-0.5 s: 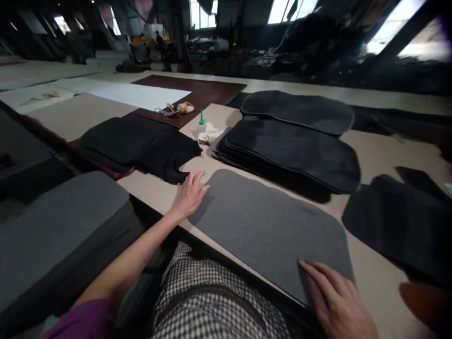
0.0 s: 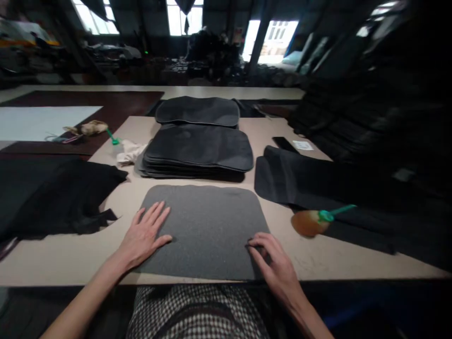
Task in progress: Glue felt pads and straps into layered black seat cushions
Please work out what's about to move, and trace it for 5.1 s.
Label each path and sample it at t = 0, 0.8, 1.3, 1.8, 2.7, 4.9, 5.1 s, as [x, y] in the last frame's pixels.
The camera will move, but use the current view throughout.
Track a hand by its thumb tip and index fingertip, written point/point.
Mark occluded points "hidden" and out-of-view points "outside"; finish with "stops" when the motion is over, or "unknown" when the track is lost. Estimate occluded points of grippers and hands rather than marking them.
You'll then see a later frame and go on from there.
amber glue bottle with green nozzle: [311, 222] [311, 222] [311, 222] [311, 222] [311, 222] hidden [241, 216]
left hand: [171, 234]/[172, 209] [206, 220]/[207, 195] [205, 207]/[204, 187] [184, 218]/[182, 196] [262, 292]/[264, 280] [185, 257]/[185, 222] [188, 264]/[189, 226]
right hand: [256, 249]/[251, 245] [224, 222]/[227, 204] [224, 206]/[228, 189] [236, 225]/[241, 205] [274, 288]/[268, 275] unknown

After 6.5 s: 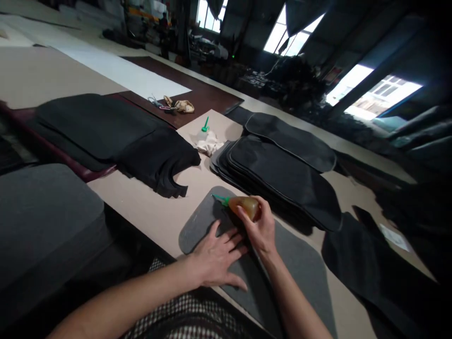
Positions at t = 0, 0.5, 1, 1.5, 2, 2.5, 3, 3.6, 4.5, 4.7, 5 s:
amber glue bottle with green nozzle: [244, 207] [255, 206] [270, 208] [310, 238] [364, 276] [409, 319] outside outside [230, 253] [229, 263] [243, 283]
left hand: [252, 290]/[252, 245] [253, 288]/[253, 246] [241, 238]/[236, 211] [243, 243]/[240, 213] [239, 240]/[240, 214] [236, 238]/[238, 213] [235, 238]/[238, 213] [236, 238]/[235, 211] [204, 223]/[205, 223] [204, 226]/[204, 223] [202, 241]/[205, 224]
right hand: [239, 207]/[250, 197] [252, 206]/[263, 198] [268, 208]/[276, 201] [312, 238]/[320, 231] [368, 277]/[377, 272] [413, 318]/[425, 317] outside outside [225, 259]/[239, 243] [223, 268]/[237, 250] [236, 289]/[248, 266]

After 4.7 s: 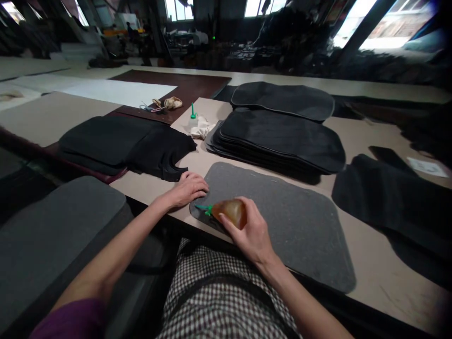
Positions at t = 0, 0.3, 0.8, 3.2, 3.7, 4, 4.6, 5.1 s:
amber glue bottle with green nozzle: [230, 213] [239, 223] [286, 252] hidden hidden hidden [434, 267] [434, 267]
black fabric strap: hidden hidden hidden hidden [183, 151] [178, 137] [384, 177] [342, 240]
left hand: [207, 195]/[208, 194] [208, 206]/[209, 194] [208, 206]/[209, 194] [187, 170]/[188, 168] [187, 148]/[177, 147] [182, 110]/[174, 115] [309, 204]/[346, 203] [318, 186]/[305, 188]
right hand: [222, 215]/[233, 201] [235, 227]/[243, 210] [301, 262]/[309, 241] unknown

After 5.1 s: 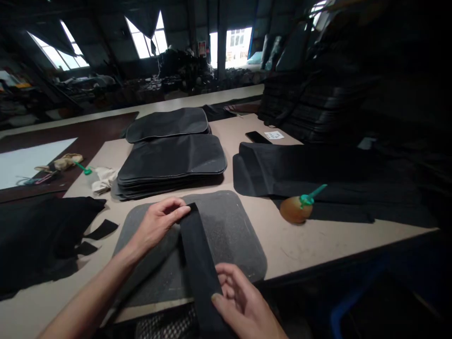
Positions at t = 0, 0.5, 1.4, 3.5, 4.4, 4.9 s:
black fabric strap: [201, 264] [215, 236] [210, 240] [194, 239] stops
left hand: [189, 208]/[186, 212] [208, 195]/[205, 196] [211, 205]/[207, 199] [95, 232]/[89, 240] [45, 214]/[34, 217] [19, 225]/[34, 221]
right hand: [214, 290]/[210, 276] [229, 262]/[226, 256] [223, 272]/[228, 266] [228, 304]/[205, 301] [57, 230]/[75, 211] [52, 218]/[70, 217]

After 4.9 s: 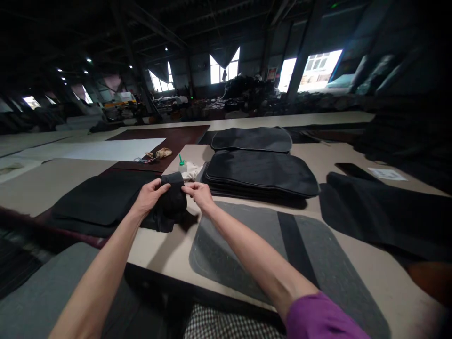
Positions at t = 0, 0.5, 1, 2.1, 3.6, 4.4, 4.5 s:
black fabric strap: [177, 193] [240, 165] [303, 268] [235, 242] [228, 241] stops
left hand: [172, 185]/[170, 186] [151, 190]/[148, 190] [191, 199]/[200, 213] [234, 204]/[232, 206] [231, 215]/[233, 207] [234, 216]/[234, 210] [234, 214]/[233, 210]
right hand: [182, 187]/[187, 191] [246, 141]/[247, 148] [293, 233]/[283, 214] [243, 258]/[241, 259] [227, 278]/[226, 274] outside outside

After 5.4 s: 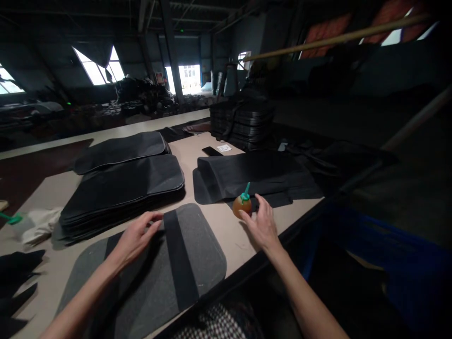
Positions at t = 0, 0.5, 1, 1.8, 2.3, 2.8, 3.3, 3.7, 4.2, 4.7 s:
amber glue bottle with green nozzle: [242, 205] [270, 205] stops
black lining sheet with printed lettering: [251, 174] [255, 178] [256, 179] [177, 196] [170, 269] [180, 272] [176, 266] [168, 256] stops
left hand: [159, 222]/[163, 217] [210, 174]/[206, 174] [210, 168]/[209, 170] [125, 194]/[110, 181] [55, 331]/[57, 317] [83, 309]/[87, 298] [46, 321]/[48, 312] [69, 321]/[68, 305] [62, 328]/[61, 309] [62, 330]/[63, 310]
right hand: [242, 210]/[255, 195] [264, 204]/[276, 193] [270, 203]/[282, 191] [253, 207]/[231, 209] [214, 241]/[216, 231] unknown

